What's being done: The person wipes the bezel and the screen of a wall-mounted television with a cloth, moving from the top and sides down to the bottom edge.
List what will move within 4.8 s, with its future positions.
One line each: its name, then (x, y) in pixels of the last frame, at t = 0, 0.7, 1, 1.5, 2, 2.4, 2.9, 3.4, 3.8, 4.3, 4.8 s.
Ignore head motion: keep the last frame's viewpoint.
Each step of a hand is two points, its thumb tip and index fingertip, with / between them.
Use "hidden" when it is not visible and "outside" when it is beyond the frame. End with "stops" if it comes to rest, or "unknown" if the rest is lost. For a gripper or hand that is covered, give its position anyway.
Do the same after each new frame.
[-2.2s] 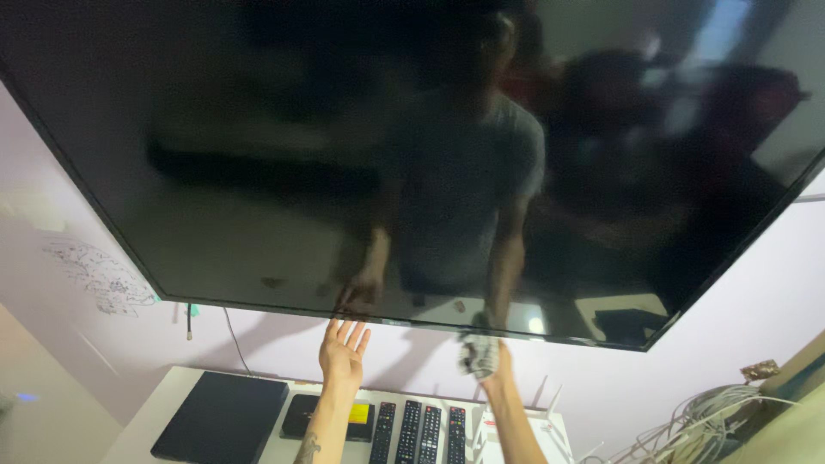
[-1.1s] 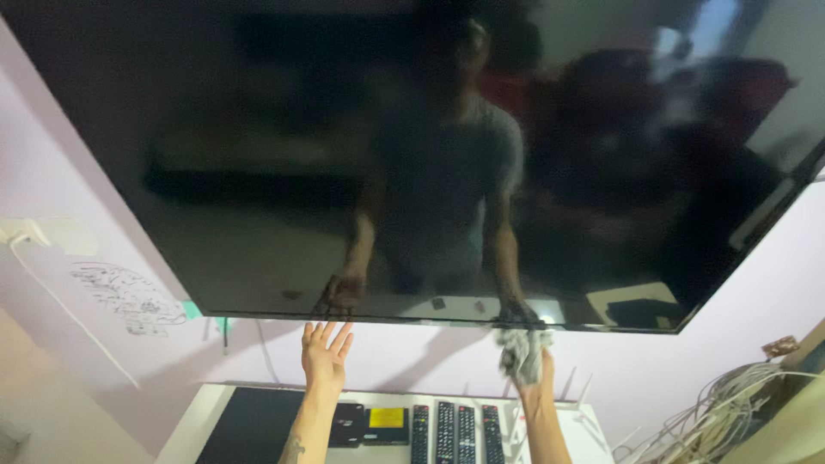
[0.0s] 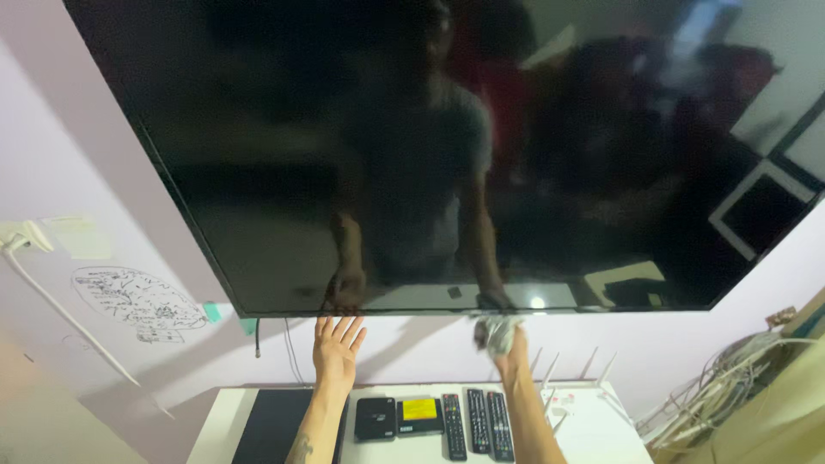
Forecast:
grey-white checked cloth: (496, 334) (509, 333) (493, 342) (481, 345) (468, 338) (446, 339) (429, 339) (383, 338) (370, 338) (358, 343) (349, 346)
left hand: (328, 322)/(327, 311) (318, 323)/(323, 311) (304, 321)/(312, 311) (262, 324)/(245, 320) (254, 316)/(263, 309) (256, 312)/(265, 309) (256, 312)/(268, 307) (258, 311)/(270, 306) (259, 310)/(271, 305) (260, 311)/(269, 304) (262, 313)/(276, 308)
right hand: (507, 314)/(498, 307) (517, 307)/(501, 315) (505, 317)/(491, 325) (489, 321)/(471, 325) (469, 324)/(465, 317) (449, 326)/(440, 318) (436, 324)/(427, 316) (403, 320)/(392, 314) (389, 316)/(375, 312) (366, 319)/(354, 317) (351, 325)/(344, 323)

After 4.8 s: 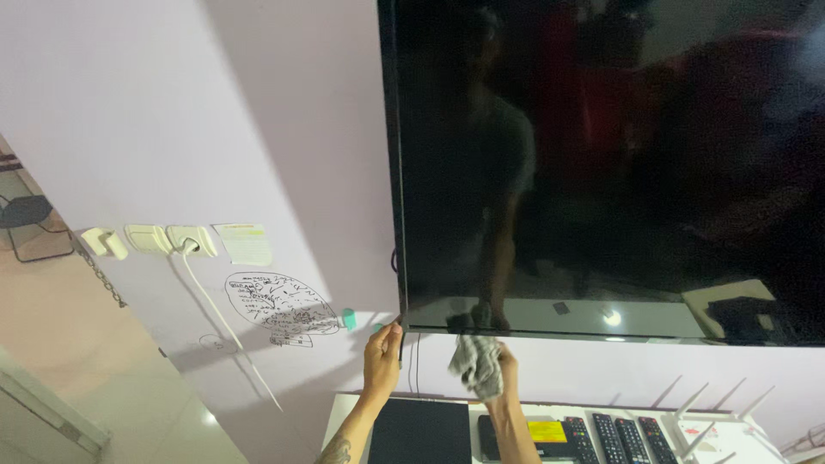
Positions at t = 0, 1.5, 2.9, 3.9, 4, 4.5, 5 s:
grey-white checked cloth: (477, 363) (525, 342) (441, 323) (434, 321) (448, 329) (594, 339) (708, 361)
left hand: (399, 326)/(405, 320) (385, 333)/(403, 326) (376, 325)/(409, 318) (347, 333)/(388, 320) (348, 337)/(383, 321) (372, 335)/(365, 324) (385, 341)/(370, 330)
right hand: (478, 342)/(469, 339) (515, 362)/(517, 342) (422, 344)/(415, 329) (424, 347)/(411, 326) (440, 355)/(426, 336) (572, 365)/(568, 344) (679, 369)/(689, 351)

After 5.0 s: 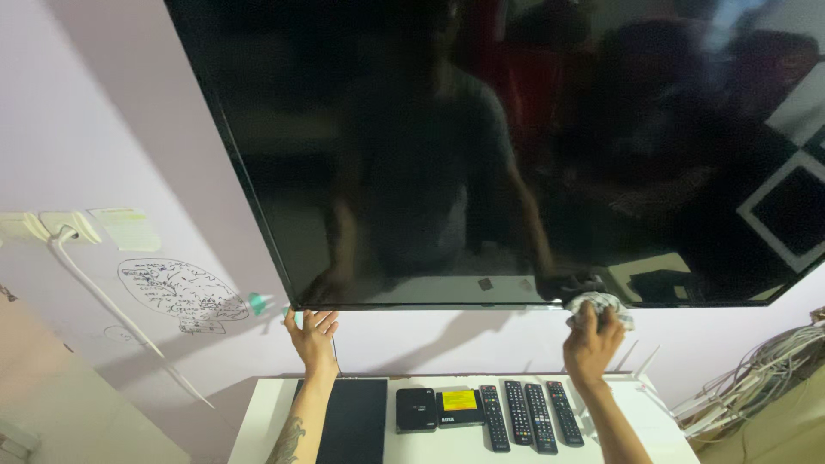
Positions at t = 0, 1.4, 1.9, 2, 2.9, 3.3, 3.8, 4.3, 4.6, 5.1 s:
grey-white checked cloth: (598, 308) (556, 295) (679, 296) (695, 295) (655, 302) (741, 270) outside (708, 297) outside (728, 294)
left hand: (308, 313)/(296, 305) (437, 304)/(425, 301) (430, 302)/(406, 305) (435, 302)/(409, 304) (499, 307)/(478, 305) (479, 307)/(467, 304) (484, 309)/(470, 307) (482, 311)/(469, 309) (491, 310)/(475, 308) (491, 309)/(476, 308)
right hand: (577, 318)/(582, 301) (544, 321)/(537, 300) (654, 320)/(658, 300) (668, 316)/(674, 298) (631, 320)/(636, 304) (725, 285)/(734, 270) outside (738, 284)/(723, 276) outside (745, 286)/(739, 278)

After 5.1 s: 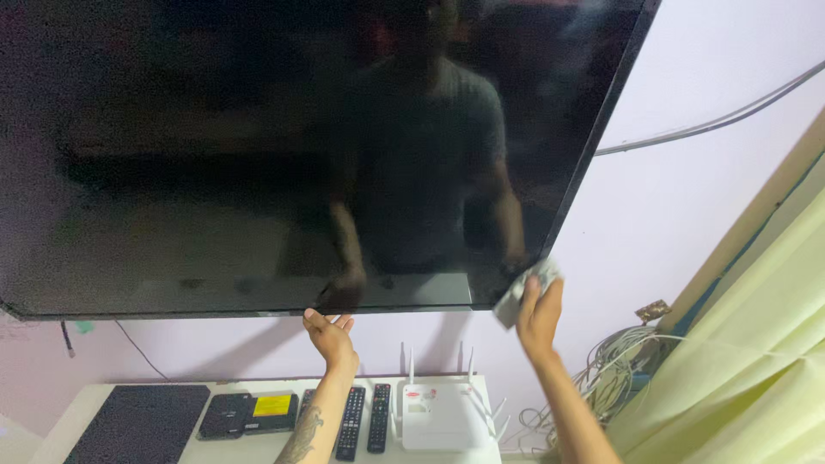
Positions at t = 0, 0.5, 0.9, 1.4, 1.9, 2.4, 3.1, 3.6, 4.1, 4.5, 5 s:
grey-white checked cloth: (526, 290) (478, 338) (491, 334) (483, 334) (489, 321) (477, 318) (449, 331) (423, 322) (403, 322) (398, 321) (385, 328)
left hand: (308, 313)/(311, 312) (313, 317)/(318, 316) (328, 316)/(329, 316) (306, 315)/(286, 314) (219, 323)/(222, 321) (232, 322)/(235, 320) (225, 324)/(226, 324) (231, 323)/(229, 320) (189, 324)/(196, 318) (93, 326)/(87, 316) (65, 316)/(76, 309)
right hand: (535, 281)/(539, 274) (497, 317)/(487, 319) (500, 310)/(491, 306) (486, 311)/(479, 307) (498, 301)/(490, 295) (486, 303)/(480, 293) (450, 312)/(441, 307) (429, 302)/(422, 300) (414, 298)/(410, 296) (412, 300)/(403, 299) (400, 312)/(391, 304)

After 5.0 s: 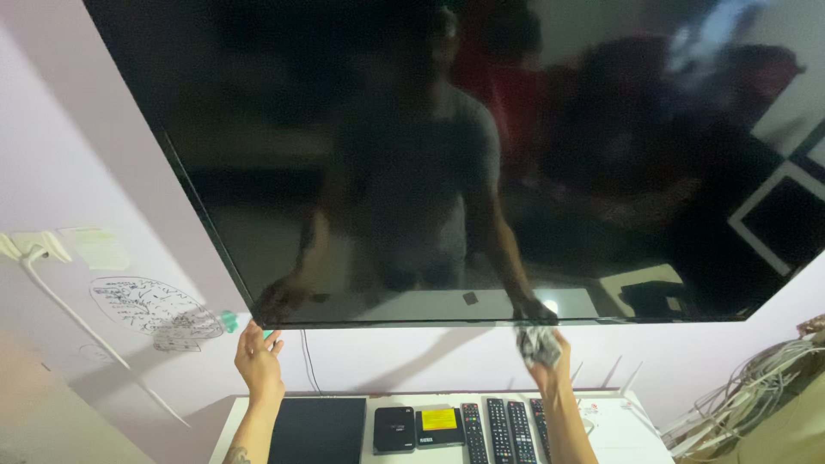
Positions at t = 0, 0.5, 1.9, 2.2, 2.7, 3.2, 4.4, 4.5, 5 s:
grey-white checked cloth: (539, 345) (519, 351) (466, 354) (456, 342) (428, 340) (412, 337) (361, 359) (358, 350) (259, 246)
left hand: (255, 329)/(255, 321) (244, 322)/(249, 321) (268, 320)/(267, 313) (278, 319)/(280, 312) (276, 318)/(282, 310) (276, 319)/(278, 310) (268, 330)/(285, 318) (268, 331)/(287, 319) (266, 331)/(293, 321)
right hand: (555, 329)/(544, 321) (530, 330)/(519, 326) (482, 331)/(470, 325) (469, 321)/(462, 309) (439, 316)/(431, 307) (424, 318)/(414, 314) (363, 351)/(367, 343) (351, 354)/(363, 341) (258, 277)/(252, 254)

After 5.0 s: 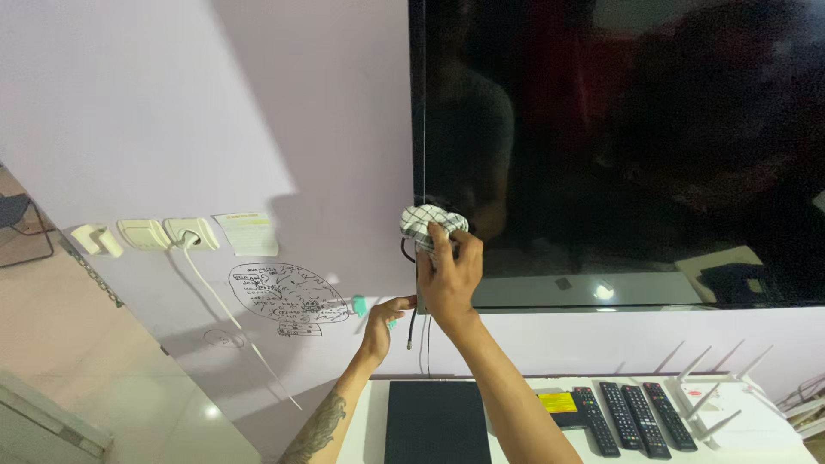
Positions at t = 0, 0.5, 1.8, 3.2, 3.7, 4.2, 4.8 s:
grey-white checked cloth: (432, 223) (468, 308) (497, 303) (444, 303) (573, 304) (708, 301) (724, 298)
left hand: (397, 311)/(417, 301) (397, 309)/(411, 301) (390, 305)/(406, 294) (386, 325)/(404, 309) (475, 312)/(483, 305) (535, 309)/(518, 298) (561, 310)/(536, 294)
right hand: (425, 255)/(431, 232) (475, 327)/(467, 309) (496, 325)/(494, 303) (452, 326)/(438, 304) (575, 326)/(567, 306) (703, 324)/(706, 299) (711, 318)/(726, 296)

